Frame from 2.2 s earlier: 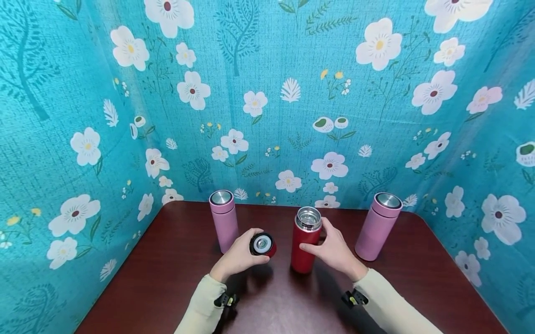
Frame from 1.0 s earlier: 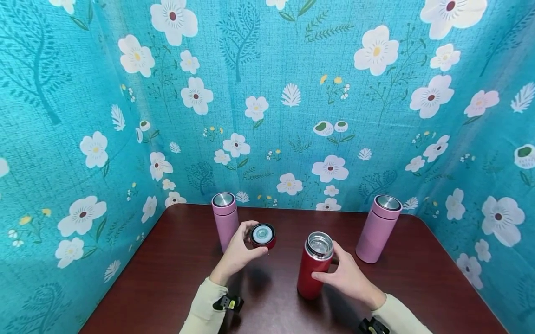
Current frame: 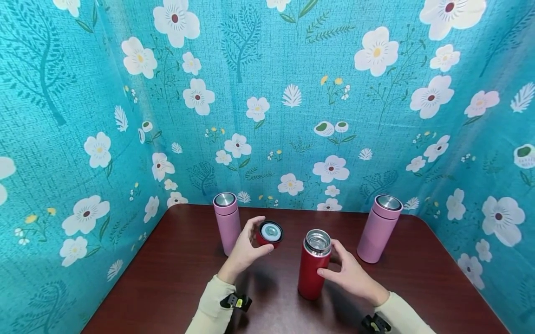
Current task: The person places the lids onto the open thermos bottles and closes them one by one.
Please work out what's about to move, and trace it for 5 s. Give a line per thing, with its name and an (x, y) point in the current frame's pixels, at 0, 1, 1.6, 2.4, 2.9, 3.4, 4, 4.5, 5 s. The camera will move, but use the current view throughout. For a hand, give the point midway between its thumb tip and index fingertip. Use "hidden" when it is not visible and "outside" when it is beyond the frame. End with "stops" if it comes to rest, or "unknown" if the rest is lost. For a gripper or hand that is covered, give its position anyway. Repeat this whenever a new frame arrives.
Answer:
red thermos lid with silver top: (269, 234) (280, 233) (283, 231) (292, 230) (301, 233) (310, 232) (316, 233) stops
left hand: (273, 231) (286, 231) (290, 230) (298, 229) (305, 231) (314, 231) (321, 231) stops

